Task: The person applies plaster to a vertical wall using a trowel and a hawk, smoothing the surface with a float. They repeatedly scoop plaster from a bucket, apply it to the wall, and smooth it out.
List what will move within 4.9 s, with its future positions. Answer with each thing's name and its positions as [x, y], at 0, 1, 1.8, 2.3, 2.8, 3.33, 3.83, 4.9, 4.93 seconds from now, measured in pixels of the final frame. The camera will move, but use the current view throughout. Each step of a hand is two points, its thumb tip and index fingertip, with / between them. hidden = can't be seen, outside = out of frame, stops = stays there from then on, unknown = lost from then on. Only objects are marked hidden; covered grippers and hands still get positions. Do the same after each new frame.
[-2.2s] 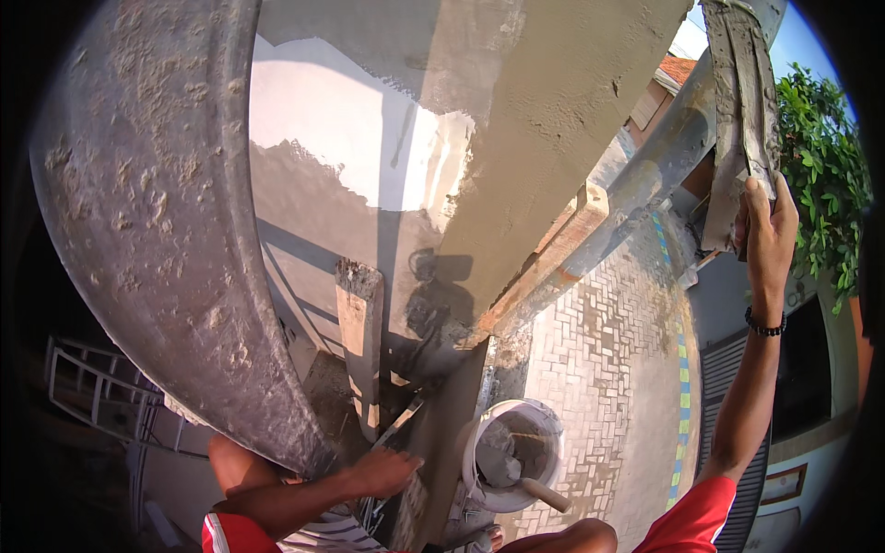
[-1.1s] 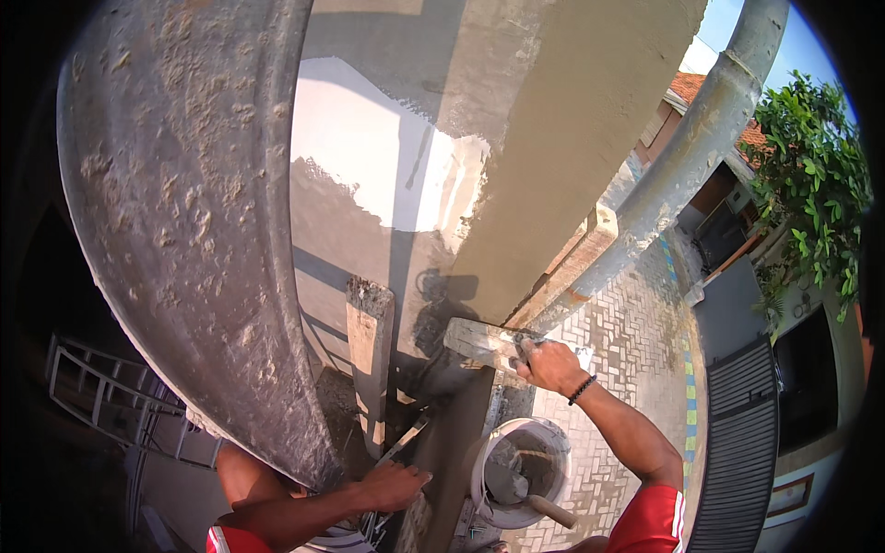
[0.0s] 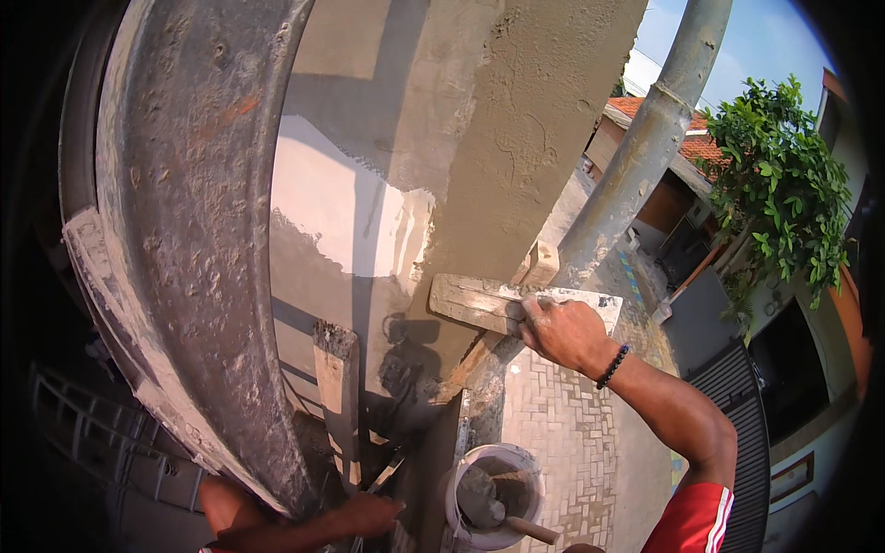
rectangular metal plastering trowel: [523, 308] [500, 339] [470, 361] [456, 390] [447, 412] [452, 403] [444, 390] [512, 394] [505, 395]
right hand: [530, 321]/[540, 298] [503, 341]/[514, 319] [471, 373]/[477, 353] [453, 399]/[457, 389] [451, 401]/[465, 404] [463, 393]/[472, 399] [454, 410]/[455, 391] [523, 420]/[524, 402] [520, 422]/[520, 405]

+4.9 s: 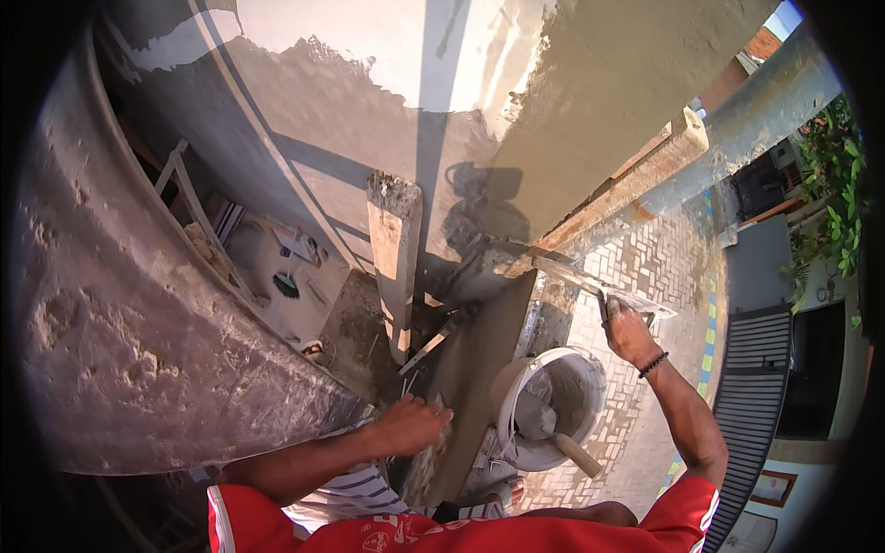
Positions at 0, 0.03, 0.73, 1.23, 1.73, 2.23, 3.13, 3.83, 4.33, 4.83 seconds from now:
rectangular metal plastering trowel: [600, 288] [592, 287] [572, 231] [552, 281] [541, 240] [637, 183] [542, 228] [535, 264] [537, 239] [718, 89]
right hand: [605, 323]/[611, 302] [601, 324]/[605, 303] [565, 269]/[580, 252] [551, 307]/[554, 287] [542, 277]/[553, 261] [621, 247]/[640, 239] [543, 269]/[554, 247] [542, 299]/[552, 286] [545, 272]/[549, 259] [713, 173]/[733, 175]

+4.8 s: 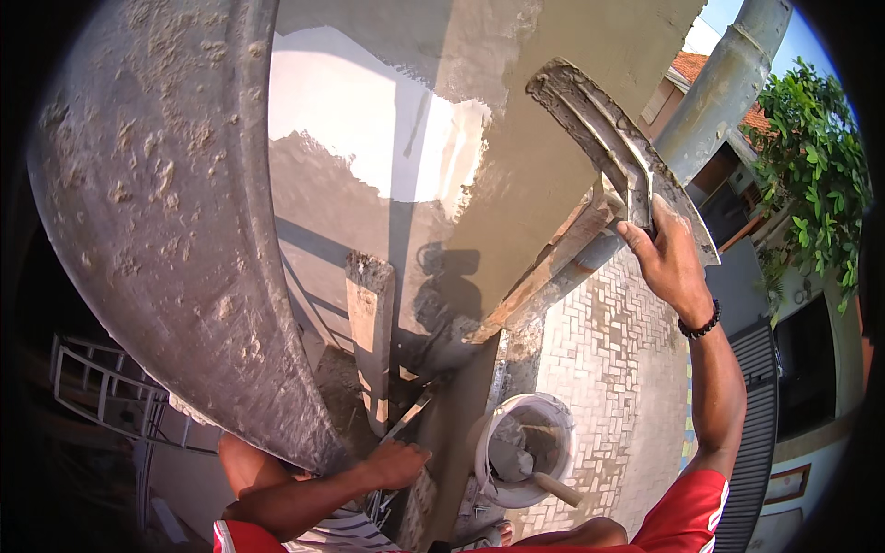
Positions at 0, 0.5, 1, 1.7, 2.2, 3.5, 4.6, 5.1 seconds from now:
rectangular metal plastering trowel: [626, 152] [588, 126] [685, 130] [722, 57] [725, 54] [652, 75] [692, 47] [809, 102]
right hand: [626, 224]/[648, 220] [615, 199]/[640, 184] [709, 188]/[726, 179] [739, 94]/[760, 105] [742, 45]/[743, 37] [703, 145]/[703, 110] [713, 94]/[725, 69] [821, 116]/[827, 117]

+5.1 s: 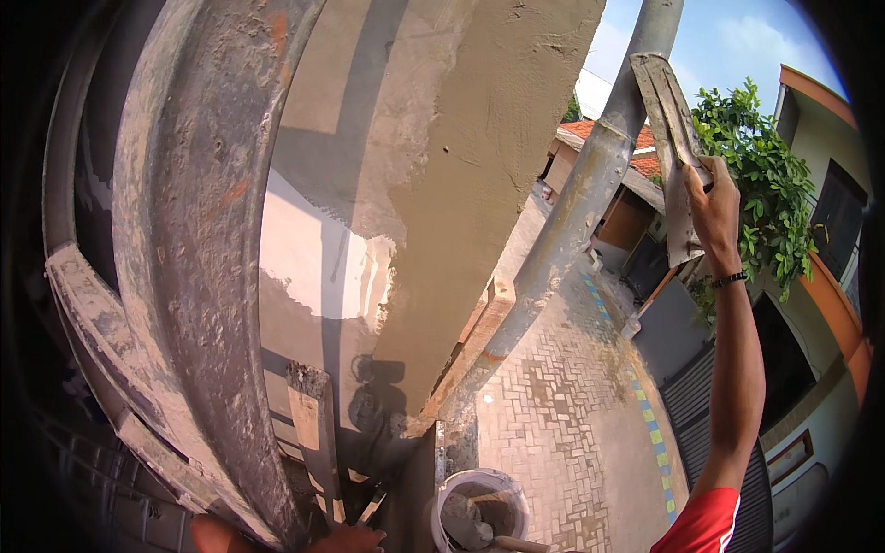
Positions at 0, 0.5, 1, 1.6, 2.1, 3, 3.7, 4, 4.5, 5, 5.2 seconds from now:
rectangular metal plastering trowel: [678, 155] [518, 152] [475, 340] [461, 334] [451, 309] [430, 431] [518, 466] [516, 475] [537, 468] [462, 475] [441, 469]
white plaster bucket: [480, 514] [480, 514] [480, 514] [480, 514] [480, 514] [480, 514] [480, 514] [478, 519] [460, 518] [398, 538] [387, 539]
small wooden-handled trowel: [492, 539] [492, 539] [492, 539] [492, 539] [492, 539] [492, 539] [492, 539] [490, 538] [481, 541] outside outside
left hand: outside/[379, 539] outside/[376, 546] [380, 550]/[380, 533] [381, 550]/[380, 537] [382, 552]/[378, 538] outside/[373, 538] outside/[394, 537] [436, 539]/[411, 522] [411, 545]/[407, 530] outside outside
right hand: [689, 162]/[699, 158] [541, 147]/[552, 134] [494, 363]/[500, 336] [468, 352]/[473, 331] [482, 336]/[491, 314] [445, 435]/[446, 420] [527, 473]/[516, 476] [521, 482]/[509, 484] [547, 474]/[532, 473] [470, 469]/[456, 471] [449, 465]/[435, 465]

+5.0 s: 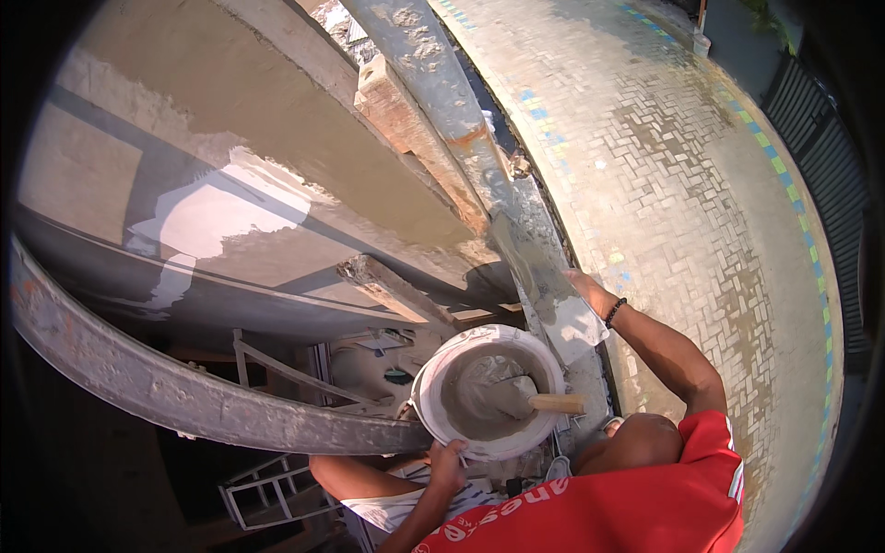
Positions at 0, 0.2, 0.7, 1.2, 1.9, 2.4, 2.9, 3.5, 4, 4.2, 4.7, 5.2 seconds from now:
rectangular metal plastering trowel: [548, 286] [528, 285] [506, 283] [498, 283] [498, 279] [602, 248] [516, 274] [487, 250] [485, 231] [488, 230] [530, 205] [488, 228]
white plaster bucket: [489, 393] [487, 394] [487, 399] [486, 399] [490, 392] [480, 377] [501, 387] [501, 393] stops
small wooden-handled trowel: [532, 401] [526, 400] [523, 404] [521, 404] [527, 398] [527, 382] [546, 403] [546, 410] stops
left hand: [463, 444]/[459, 426] [463, 446]/[459, 430] [465, 447]/[461, 433] [464, 448]/[459, 433] [467, 439]/[464, 423] [460, 431]/[455, 415] [477, 430]/[477, 414] stops
right hand: [553, 275]/[540, 283] [534, 277]/[520, 283] [495, 321]/[500, 315] [480, 314]/[487, 310] [498, 334]/[502, 324] [576, 279]/[567, 286] [541, 263]/[537, 268] [504, 261]/[496, 253] [484, 240]/[504, 244] [490, 237]/[507, 235] [542, 220]/[542, 212] [497, 239]/[503, 232]

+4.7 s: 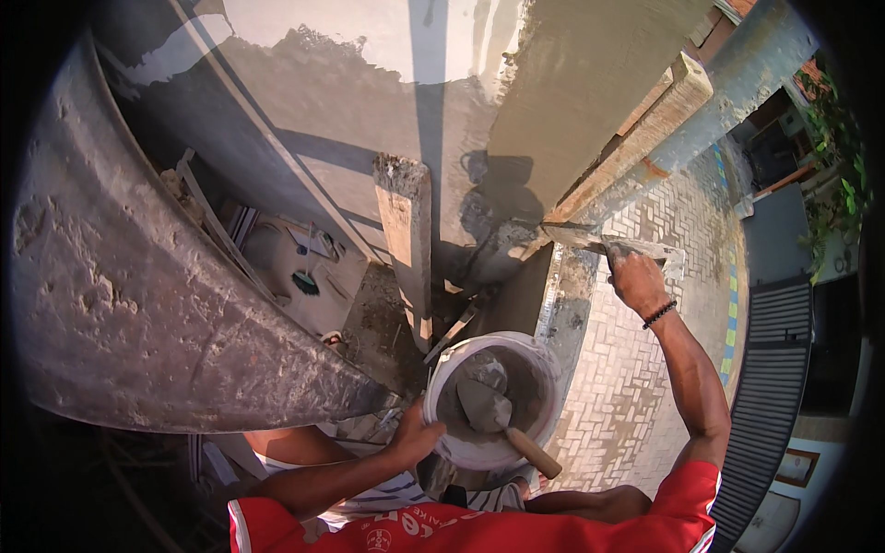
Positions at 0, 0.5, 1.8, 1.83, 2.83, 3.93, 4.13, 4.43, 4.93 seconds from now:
rectangular metal plastering trowel: [611, 245] [547, 229] [537, 220] [542, 218] [547, 232] [563, 183] [622, 97] hidden [685, 59]
white plaster bucket: [492, 401] [494, 403] [490, 396] [490, 396] [490, 398] [495, 394] [493, 392] [504, 393] [508, 382]
small wooden-handled trowel: [506, 430] [508, 431] [503, 422] [503, 422] [503, 425] [505, 428] [506, 426] [514, 424] [510, 410]
left hand: [440, 426]/[445, 401] [442, 426]/[449, 400] [440, 422]/[443, 395] [440, 422]/[444, 395] [438, 425]/[443, 397] [445, 417]/[449, 387] [444, 416]/[450, 386] [453, 413]/[457, 382] [452, 402]/[458, 382]
right hand: [614, 266]/[614, 258] [551, 245]/[555, 242] [540, 252]/[548, 234] [543, 251]/[551, 232] [549, 261]/[553, 243] [561, 218]/[571, 202] [624, 156]/[643, 132] [787, 73]/[803, 83] [690, 117]/[709, 92]

